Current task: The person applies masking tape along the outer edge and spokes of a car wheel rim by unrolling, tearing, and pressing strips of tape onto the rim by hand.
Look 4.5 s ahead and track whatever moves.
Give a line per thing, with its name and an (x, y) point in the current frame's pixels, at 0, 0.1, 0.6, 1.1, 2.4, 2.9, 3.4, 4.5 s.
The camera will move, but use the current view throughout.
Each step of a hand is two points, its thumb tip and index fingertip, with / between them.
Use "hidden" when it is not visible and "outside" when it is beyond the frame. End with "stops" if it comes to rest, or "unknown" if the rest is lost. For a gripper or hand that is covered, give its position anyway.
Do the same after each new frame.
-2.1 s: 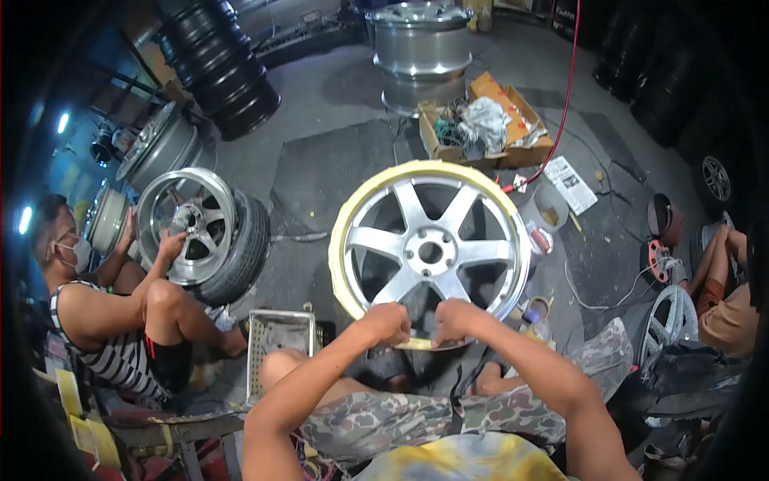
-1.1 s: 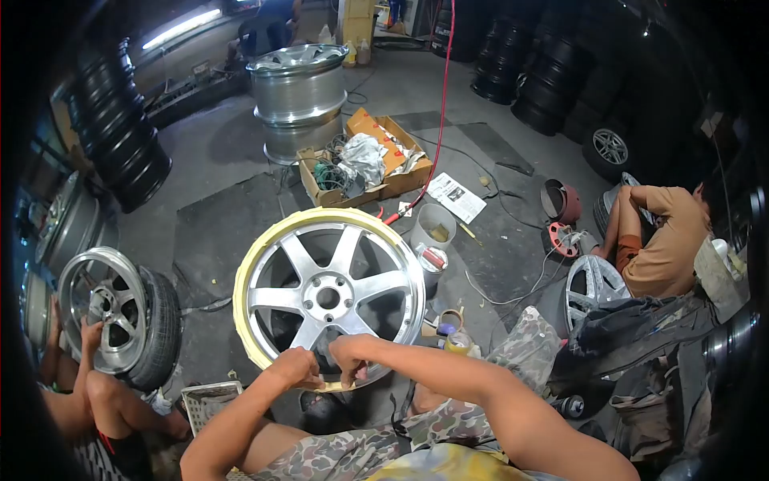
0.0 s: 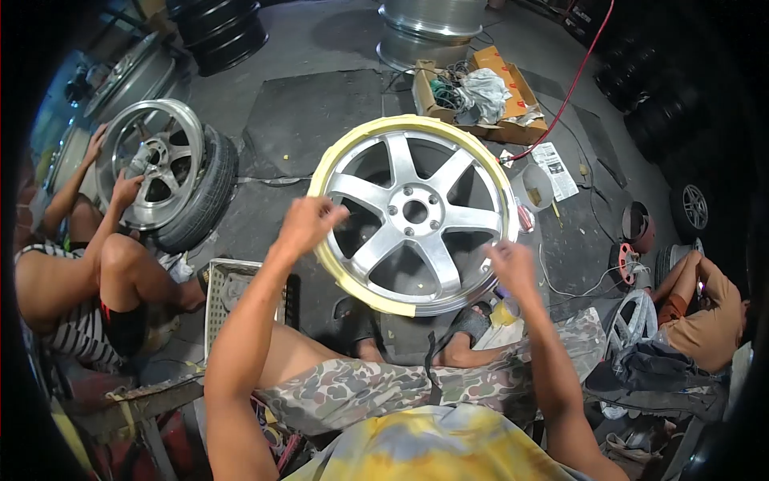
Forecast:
roll of yellow masking tape: (503, 315) (503, 315) (503, 315) hidden (470, 325) (469, 326) (475, 330) (449, 354)
left hand: (345, 209)/(330, 212) (319, 192)/(307, 195) (313, 203)/(316, 227) (310, 160)/(301, 184) (482, 331)/(485, 284) (501, 293)/(492, 294) (500, 292)/(486, 295) (466, 278)/(455, 280)
right hand: (482, 246)/(492, 251) (504, 238)/(515, 244) (500, 239)/(504, 242) (502, 269)/(495, 285) (502, 321)/(494, 325) (499, 333)/(502, 319) (500, 344)/(508, 330) (441, 342)/(441, 349)

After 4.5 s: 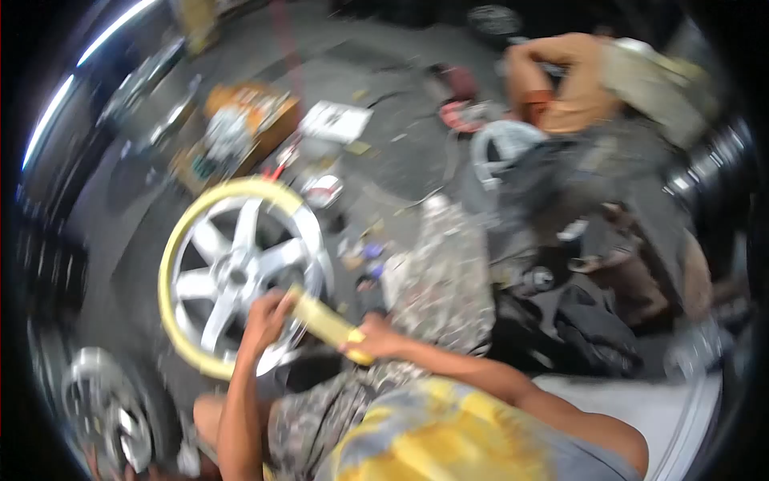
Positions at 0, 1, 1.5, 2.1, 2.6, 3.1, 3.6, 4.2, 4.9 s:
roll of yellow masking tape: (358, 346) (337, 307) (343, 320) (305, 331) hidden hidden hidden hidden hidden
strip of yellow masking tape: hidden (302, 312) (271, 311) (254, 376) (273, 367) (273, 362) stops
left hand: (290, 296)/(291, 302) (306, 330)/(285, 310) (249, 311)/(250, 308) (239, 375)/(217, 362) (252, 366)/(240, 357) (252, 360)/(238, 350) (251, 360)/(240, 353) (238, 366)/(229, 360) (230, 373)/(225, 367)
right hand: (339, 346)/(354, 346) (328, 310)/(335, 303) (344, 337)/(346, 334) (312, 376)/(300, 366) (282, 360)/(269, 355) (283, 353)/(270, 348) (270, 369)/(254, 356) (264, 339)/(261, 331) (252, 361)/(254, 355)

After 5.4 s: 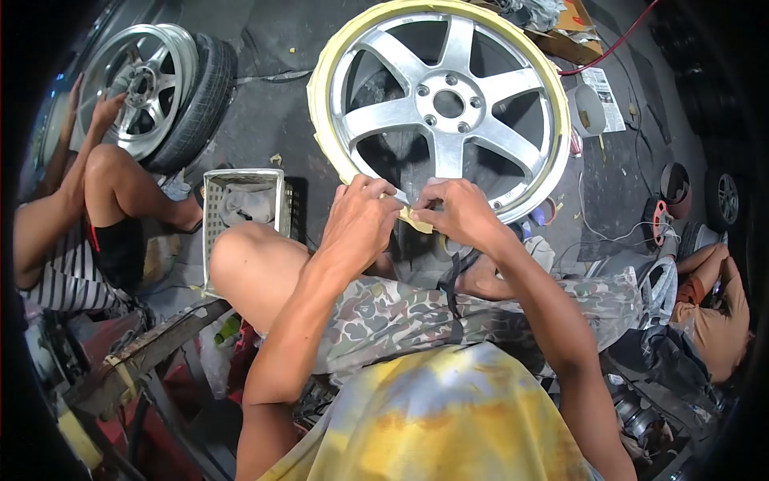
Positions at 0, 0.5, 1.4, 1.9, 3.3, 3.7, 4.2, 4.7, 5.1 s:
roll of yellow masking tape: hidden hidden (452, 233) (518, 240) (481, 279) (481, 261) (500, 229) hidden hidden
strip of yellow masking tape: hidden hidden hidden hidden hidden hidden (499, 214) (483, 151) (470, 200)
left hand: (389, 211)/(397, 201) (383, 250)/(399, 212) (448, 236)/(420, 228) (497, 225)/(465, 218) (496, 204)/(481, 190) (482, 226)/(482, 180) (489, 211)/(486, 183) (459, 143)/(455, 135) (446, 207)/(439, 191)
right hand: (417, 213)/(420, 206) (418, 226)/(430, 214) (448, 243)/(448, 239) (517, 261)/(523, 255) (473, 256)/(466, 265) (468, 245)/(468, 249) (493, 228)/(499, 229) (469, 243)/(481, 239) (483, 246)/(508, 206)

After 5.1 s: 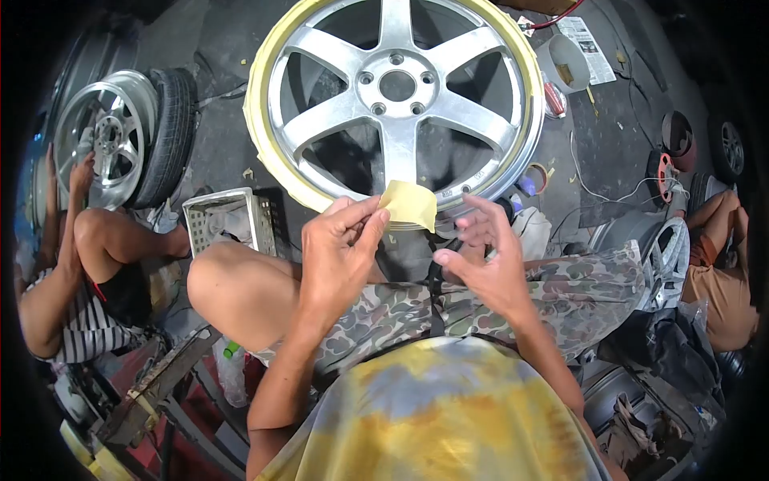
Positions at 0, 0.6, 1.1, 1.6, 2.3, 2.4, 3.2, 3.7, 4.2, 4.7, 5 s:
strip of yellow masking tape: (408, 204) (413, 252) (410, 227) stops
left hand: (386, 214)/(381, 195) (397, 253)/(401, 252) (392, 242)/(386, 229) (390, 228)/(371, 215) (382, 226)/(366, 221) (383, 226)/(367, 223) (381, 225)/(367, 224) (361, 223)/(352, 228) (365, 227)/(362, 224) (392, 268)/(398, 225) (390, 268)/(399, 225)
right hand: (436, 249)/(466, 197) (434, 235)/(446, 204) (432, 214)/(430, 194) (431, 207)/(429, 191) (410, 224)/(410, 217) (431, 221)/(430, 215) (429, 209)/(432, 209) (395, 212)/(398, 197) (392, 213)/(398, 200) (425, 230)/(454, 191) (431, 242)/(451, 195)

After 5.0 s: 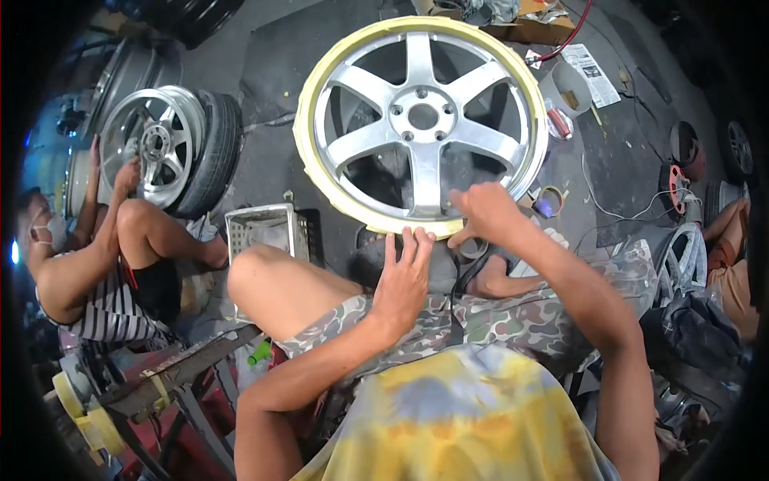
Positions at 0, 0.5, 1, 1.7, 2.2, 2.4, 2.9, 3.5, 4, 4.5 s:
roll of yellow masking tape: (471, 247) (471, 247) (471, 247) (465, 243) (457, 255) (458, 249) (480, 271) (477, 273) (477, 238) (486, 234)
left hand: (417, 270)/(425, 230) (293, 144)/(282, 151) (305, 146)/(322, 164) (292, 92)/(289, 97) (422, 143)/(411, 139) (467, 210)/(454, 186) (463, 206)/(453, 201) (464, 207)/(454, 173) (460, 223)/(449, 170) (466, 189)/(446, 171)
right hand: (454, 248)/(470, 207) (548, 135)/(559, 151) (529, 138)/(535, 145) (459, 248)/(472, 242) (480, 261)/(486, 260) (488, 252)/(492, 252) (459, 294)/(468, 276) (465, 252)/(464, 262) (461, 236)/(470, 236) (471, 243)/(480, 239)

